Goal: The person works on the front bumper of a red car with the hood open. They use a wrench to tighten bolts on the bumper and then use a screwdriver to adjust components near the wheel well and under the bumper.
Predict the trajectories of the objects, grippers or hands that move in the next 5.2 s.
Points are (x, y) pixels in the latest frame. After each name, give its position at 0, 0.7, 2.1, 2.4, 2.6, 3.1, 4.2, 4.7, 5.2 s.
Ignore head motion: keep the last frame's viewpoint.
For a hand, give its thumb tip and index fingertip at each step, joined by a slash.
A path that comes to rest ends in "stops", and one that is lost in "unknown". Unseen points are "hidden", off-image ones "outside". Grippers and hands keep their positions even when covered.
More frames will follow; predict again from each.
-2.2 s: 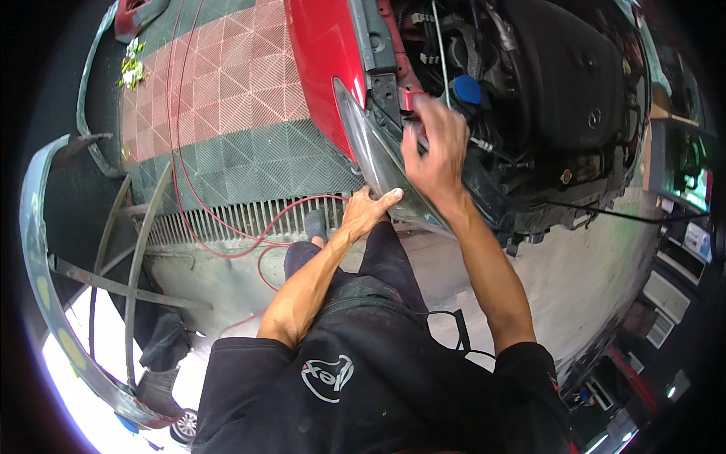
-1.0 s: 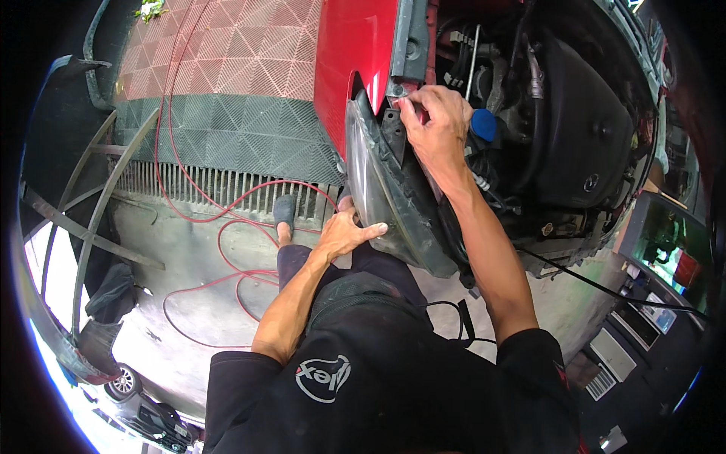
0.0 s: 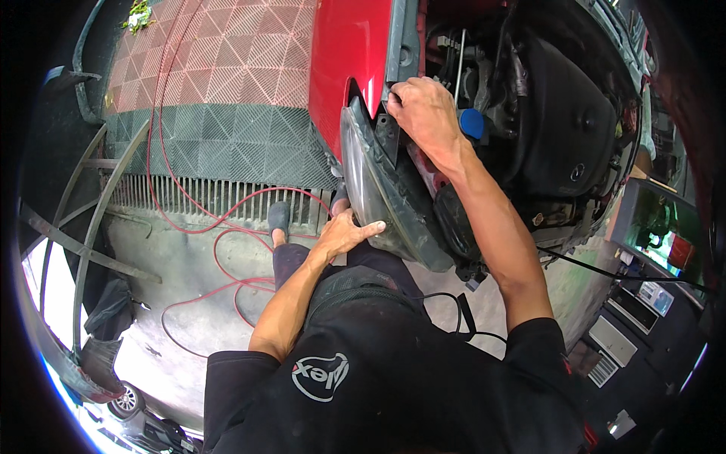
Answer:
car headlight assembly: (381, 191) (386, 191) (381, 194) (383, 193) (383, 192) (384, 194) (383, 190) (397, 196) (397, 196)
left hand: (381, 228)/(353, 215) (385, 229)/(354, 216) (381, 229)/(357, 215) (382, 228)/(356, 217) (382, 228)/(357, 217) (380, 230)/(356, 209) (346, 172)/(339, 167) (389, 103)/(387, 89) (382, 103)/(374, 98)
right hand: (394, 99)/(400, 98) (401, 100)/(403, 93) (394, 103)/(398, 92) (396, 100)/(398, 93) (395, 100)/(397, 91) (394, 102)/(402, 98) (407, 105)/(409, 92) (410, 99)/(409, 91) (414, 100)/(408, 93)

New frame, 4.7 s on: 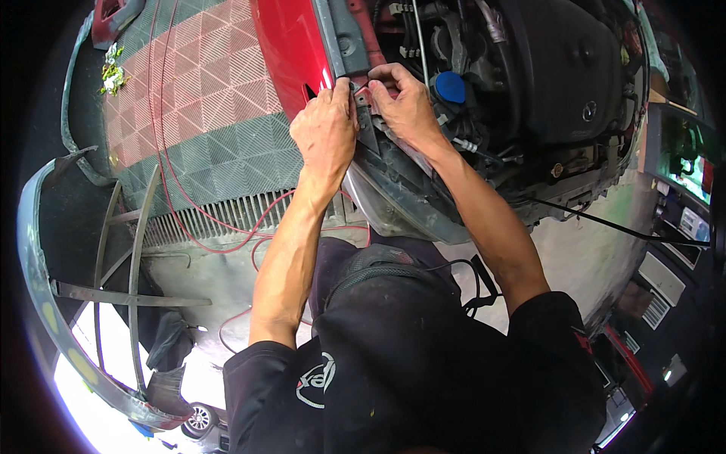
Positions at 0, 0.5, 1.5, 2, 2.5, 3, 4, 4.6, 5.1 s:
left hand: (352, 97)/(344, 84) (345, 99)/(335, 97) (305, 149)/(306, 152) (360, 195)/(348, 192) (378, 208)/(359, 193) (378, 204)/(360, 192) (356, 181)/(354, 190) (357, 233)/(363, 237) (373, 215)/(372, 211)
right hand: (373, 85)/(371, 76) (377, 84)/(370, 78) (379, 86)/(372, 77) (372, 100)/(373, 83) (393, 107)/(397, 93) (439, 156)/(446, 140) (380, 346)/(384, 344) (436, 322)/(436, 313) (466, 318)/(462, 312)

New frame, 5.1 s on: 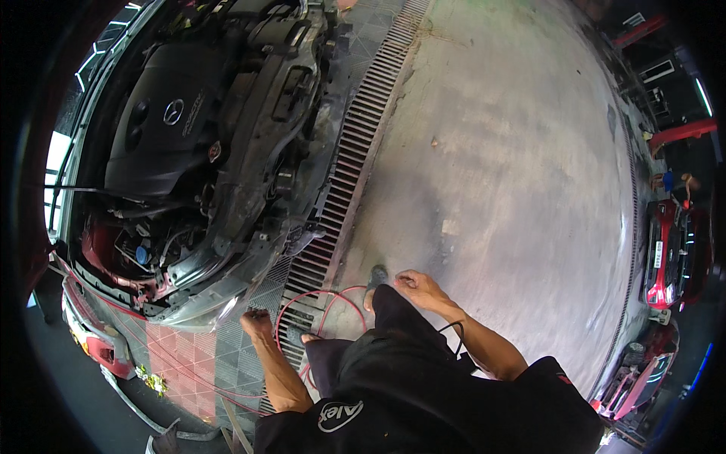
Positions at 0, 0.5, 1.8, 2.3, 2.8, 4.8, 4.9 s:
flat metal hand tool: hidden hidden (324, 9) (324, 9) (324, 9) (441, 24) (455, 32)
left hand: (251, 311)/(249, 310) (271, 296)/(274, 299) outside outside outside outside outside
right hand: (395, 283)/(397, 279) (444, 212)/(444, 211) outside outside outside outside outside

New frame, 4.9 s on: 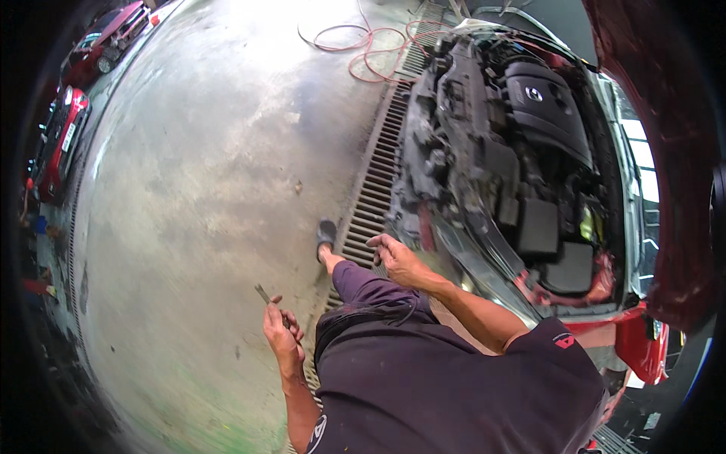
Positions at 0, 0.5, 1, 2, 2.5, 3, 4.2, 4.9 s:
flat metal hand tool: (268, 300) (272, 164) (343, 69) (448, 52) (487, 74) (484, 75) (477, 75) (486, 72)
left hand: (271, 304)/(281, 297) (270, 118)/(276, 121) (351, 14)/(354, 20) (468, 5)/(470, 12) (500, 21)/(502, 29) (505, 26)/(507, 33) (503, 28)/(507, 34) (512, 26)/(512, 25)
right hand: (378, 249)/(372, 245) (333, 91)/(334, 96) (366, 10)/(362, 18) (479, 16)/(473, 15) (508, 32)/(505, 33) (509, 39)/(506, 37) (510, 41)/(505, 38) (515, 38)/(510, 35)

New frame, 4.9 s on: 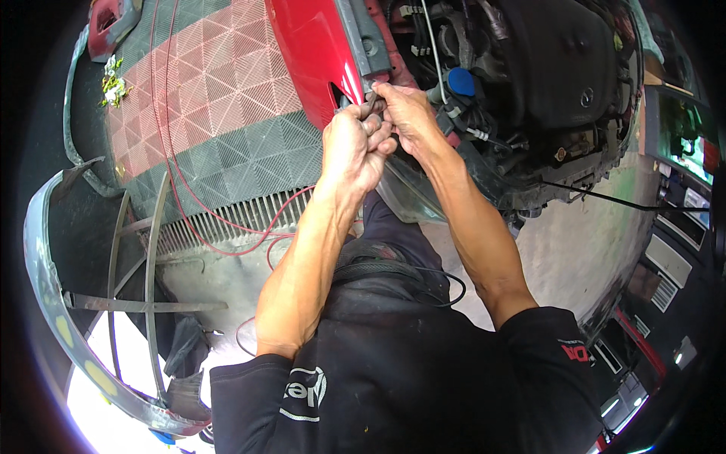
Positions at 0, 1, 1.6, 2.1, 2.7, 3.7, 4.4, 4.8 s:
flat metal hand tool: (370, 104) (370, 118) (370, 121) (369, 115) (368, 116) (366, 100) (375, 118) (372, 117)
left hand: (364, 106)/(375, 109) (368, 141)/(368, 132) (370, 144)/(372, 129) (371, 136)/(366, 121) (368, 138)/(364, 122) (377, 136)/(355, 111) (373, 132)/(379, 122) (370, 130)/(382, 118)
right hand: (377, 83)/(370, 98) (386, 91)/(390, 80) (386, 88)/(388, 78) (382, 90)/(384, 78) (382, 91)/(381, 78) (377, 90)/(379, 79) (381, 94)/(386, 95) (381, 96)/(379, 104)

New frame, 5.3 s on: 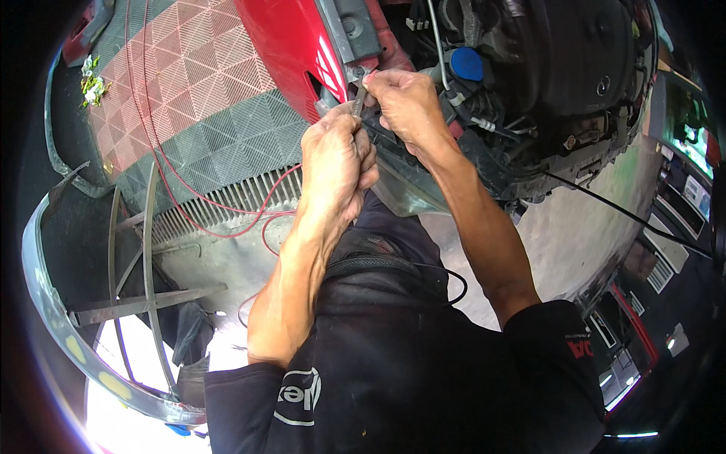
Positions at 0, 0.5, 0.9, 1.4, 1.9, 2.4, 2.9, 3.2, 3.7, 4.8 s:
left hand: (354, 116)/(370, 115) (362, 117)/(377, 101) (359, 99)/(367, 108) (367, 120)/(358, 97) (361, 121)/(358, 102) (355, 119)/(356, 104) (359, 123)/(364, 108) (356, 123)/(361, 108) (361, 120)/(356, 95) (353, 124)/(362, 115)
right hand: (366, 78)/(362, 88) (365, 72)/(365, 82) (367, 70)/(368, 86) (368, 70)/(373, 78) (368, 76)/(369, 89) (366, 76)/(368, 92) (368, 81)/(368, 97) (368, 83)/(369, 99) (366, 80)/(362, 106) (362, 85)/(350, 104)

